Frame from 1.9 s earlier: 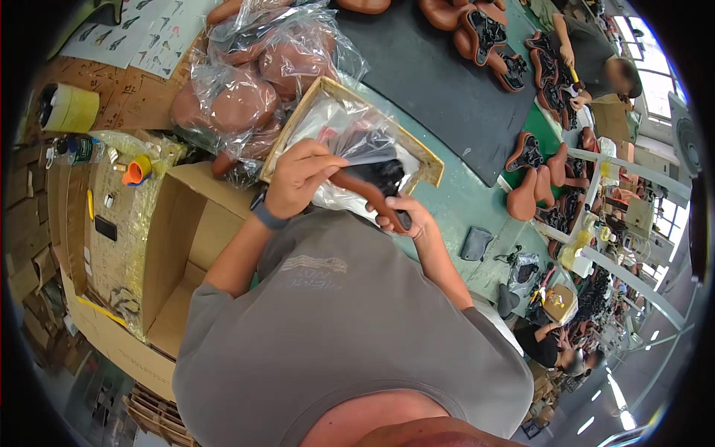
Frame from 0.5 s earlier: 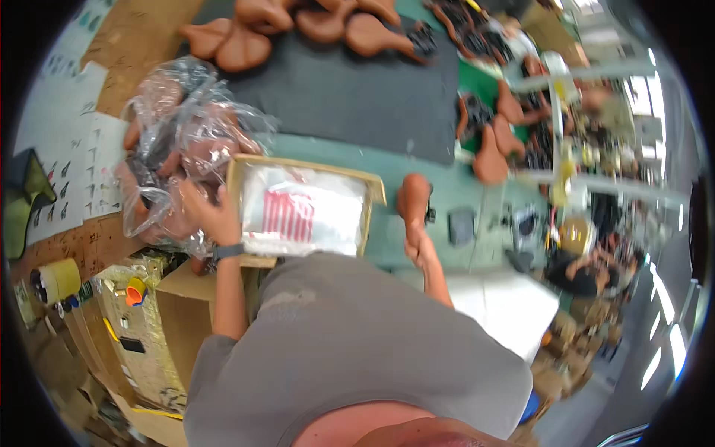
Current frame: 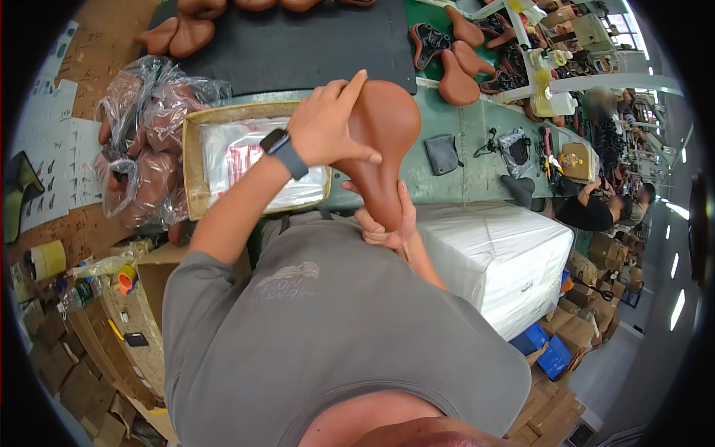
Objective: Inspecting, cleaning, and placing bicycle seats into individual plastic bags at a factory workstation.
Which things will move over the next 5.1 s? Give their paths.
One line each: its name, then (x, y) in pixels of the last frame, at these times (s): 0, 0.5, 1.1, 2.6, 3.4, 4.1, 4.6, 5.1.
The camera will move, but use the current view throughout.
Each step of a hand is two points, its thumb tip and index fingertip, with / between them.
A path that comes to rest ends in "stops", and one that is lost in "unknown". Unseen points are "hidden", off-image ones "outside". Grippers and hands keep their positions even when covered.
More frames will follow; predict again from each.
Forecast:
brown bicycle seat: (380, 140) (438, 170) (304, 146) (113, 135) (107, 126) stops
brown bicycle seat: outside outside outside outside (382, 163) (374, 170) (374, 170) (349, 146)
clear plastic bag: hidden (259, 162) (251, 165) (113, 141) (105, 136) stops
left hand: (373, 137)/(362, 75) (308, 157)/(301, 160) (285, 165)/(291, 165) (123, 172)/(103, 178) (311, 160)/(306, 162) (307, 180)/(299, 173) (316, 166)/(310, 168) (296, 169)/(296, 169)
right hand: (408, 176)/(352, 183) (418, 230)/(426, 203) (312, 185)/(310, 164) outside (373, 188)/(378, 184) (376, 192)/(375, 187) (376, 191)/(374, 188) (359, 189)/(351, 179)

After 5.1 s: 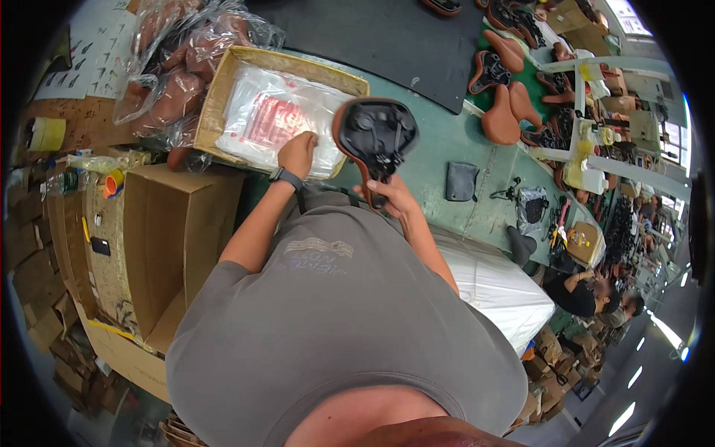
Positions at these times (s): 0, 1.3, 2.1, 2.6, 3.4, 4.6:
brown bicycle seat: (375, 136) (237, 15) (191, 36) stops
brown bicycle seat: (442, 6) (442, 6) outside (381, 63) stops
brown bicycle seat: outside outside outside outside (328, 23) (308, 43)
brown bicycle seat: outside outside outside (361, 7) (335, 44) (335, 44)
brown bicycle seat: outside outside outside outside (358, 18) (358, 18)
brown bicycle seat: outside outside outside outside outside (408, 52)
clear plastic bag: (279, 123) (234, 26) (188, 44) stops
left hand: (314, 139)/(315, 139) (211, 67)/(216, 64) outside outside (300, 5)/(297, 4) outside
right hand: (368, 182)/(365, 169) (280, 168)/(275, 138) (422, 2)/outside outside outside outside

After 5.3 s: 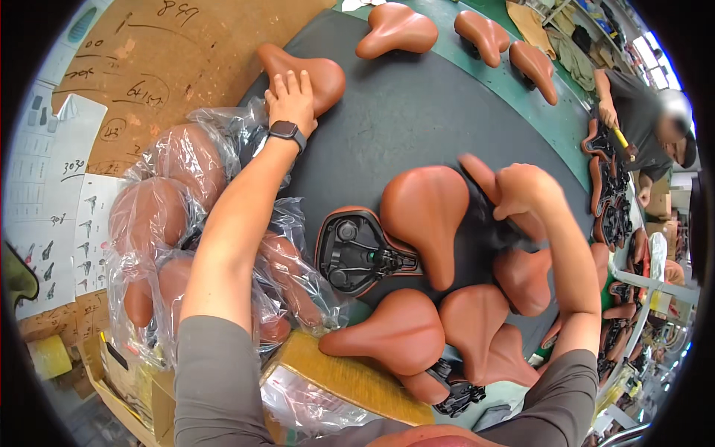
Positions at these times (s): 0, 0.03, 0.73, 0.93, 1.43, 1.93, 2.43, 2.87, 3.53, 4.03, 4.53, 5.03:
brown bicycle seat: (308, 79) (313, 79) (381, 194) (381, 194) (381, 194) (381, 194) (381, 194) (444, 265) (430, 274) stops
brown bicycle seat: (503, 203) (511, 214) (549, 306) stops
brown bicycle seat: (397, 30) (397, 30) (443, 121) (493, 196) (485, 405) stops
brown bicycle seat: (483, 34) (483, 34) (483, 34) (483, 34) (483, 34) (471, 47) (519, 186) stops
brown bicycle seat: (534, 68) (534, 68) (534, 68) (534, 68) (553, 63) (522, 55) (546, 242) (462, 357) outside outside (434, 446) outside
left hand: (315, 122)/(306, 72) (314, 121)/(306, 72) (365, 121)/(340, 100) (378, 123)/(343, 100) (383, 131)/(347, 92) (377, 139)/(343, 98) (382, 132)/(352, 94) (426, 249)/(424, 225) outside outside (386, 401)/(379, 394) (350, 395)/(344, 389)
right hand: (500, 196)/(493, 160) (506, 214)/(501, 181) (475, 142)/(459, 129) (528, 240)/(514, 221) (544, 86)/(549, 79) (491, 64)/(515, 72) (538, 316)/(559, 299) (435, 415)/(468, 407) outside outside outside outside

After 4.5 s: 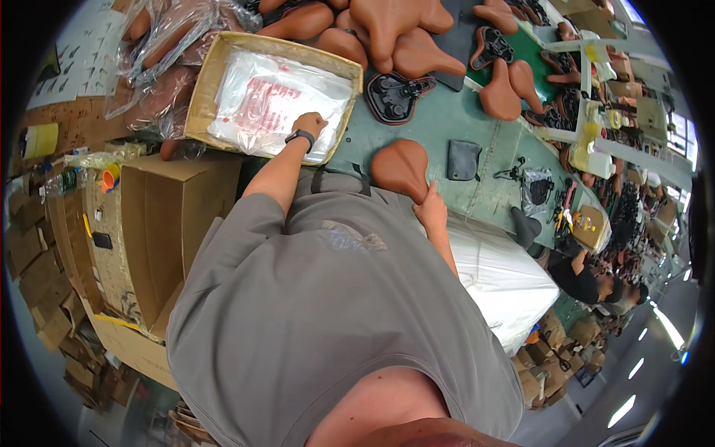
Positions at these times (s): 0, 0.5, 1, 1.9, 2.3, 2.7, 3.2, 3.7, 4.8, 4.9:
brown bicycle seat: (385, 18) (385, 18) (385, 18) (385, 18) (385, 18) (385, 18) (385, 18) (393, 12) (421, 130) (432, 170)
brown bicycle seat: (401, 169) (395, 161) (402, 154) (347, 77) (399, 88) (307, 81) outside outside stops
clear plastic bag: (277, 106) (277, 107) (270, 97) (265, 113) (291, 91) (251, 105) outside outside stops
left hand: (327, 124)/(320, 123) (290, 120)/(285, 122) (296, 103)/(298, 100) (271, 106)/(285, 105) (251, 86)/(261, 87) (243, 47)/(254, 44) (278, 20)/(275, 16) outside (337, 105)/(326, 101) (329, 121)/(319, 117)
right hand: (415, 204)/(433, 182) (384, 183)/(388, 182) (385, 188)/(378, 173) (328, 150)/(325, 124) (355, 162)/(352, 118) (316, 129)/(328, 75) (275, 52)/(289, 7) (378, 42)/(424, 35) (371, 214)/(419, 171) (397, 240)/(393, 192)

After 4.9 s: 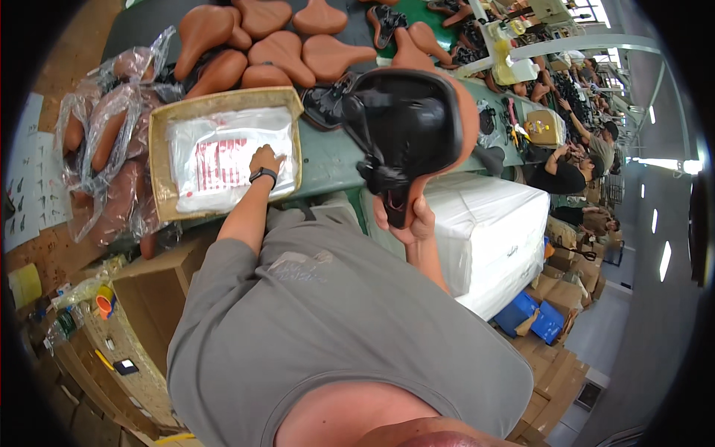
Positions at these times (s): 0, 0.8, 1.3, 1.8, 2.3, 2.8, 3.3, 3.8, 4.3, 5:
brown bicycle seat: (333, 57) (333, 57) (333, 57) (333, 57) (341, 68) (354, 92) (440, 142) (363, 164) (357, 169) (372, 179)
brown bicycle seat: (409, 134) (277, 133) (272, 116) (204, 44) (126, 52) stops
clear plastic bag: (229, 160) (220, 161) (221, 164) (200, 48) (128, 52) stops
left hand: (283, 152)/(273, 152) (258, 158)/(261, 158) (190, 156)/(199, 150) (216, 82)/(209, 83) (166, 100)/(141, 97) (351, 80)/(332, 51) (281, 138)/(274, 140) (255, 143)/(253, 130) (246, 149)/(242, 144) (283, 147)/(275, 148)
right hand: (410, 202)/(384, 170) (287, 175)/(283, 160) (303, 170)/(287, 146) (269, 93)/(263, 56) (371, 81)/(373, 74) (378, 136)/(395, 113) (408, 213)/(395, 182) (362, 201)/(359, 189) (354, 202)/(355, 190) (368, 206)/(366, 195)

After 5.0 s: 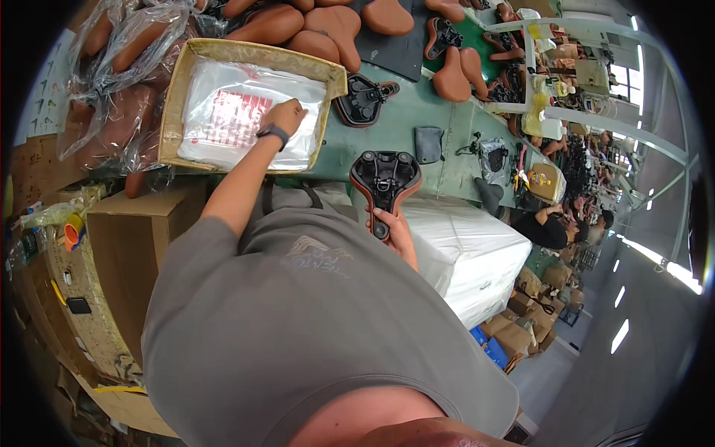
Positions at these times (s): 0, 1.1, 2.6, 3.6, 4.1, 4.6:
brown bicycle seat: (363, 99) hidden (358, 122) (401, 133) (429, 145) (363, 149)
brown bicycle seat: (385, 183) (309, 95) (154, 37) hidden hidden hidden
clear plastic bag: (248, 115) (228, 119) (151, 40) (150, 51) stops
left hand: (305, 123)/(295, 122) (216, 111)/(223, 113) (130, 69)/(107, 71) (423, 133)/(420, 104) (427, 124)/(435, 89) (349, 138)/(338, 119)
right hand: (378, 210)/(377, 198) (329, 160)/(316, 120) (362, 155)/(375, 143) (421, 169)/(375, 170) (439, 167)/(392, 174) (425, 168)/(396, 174)

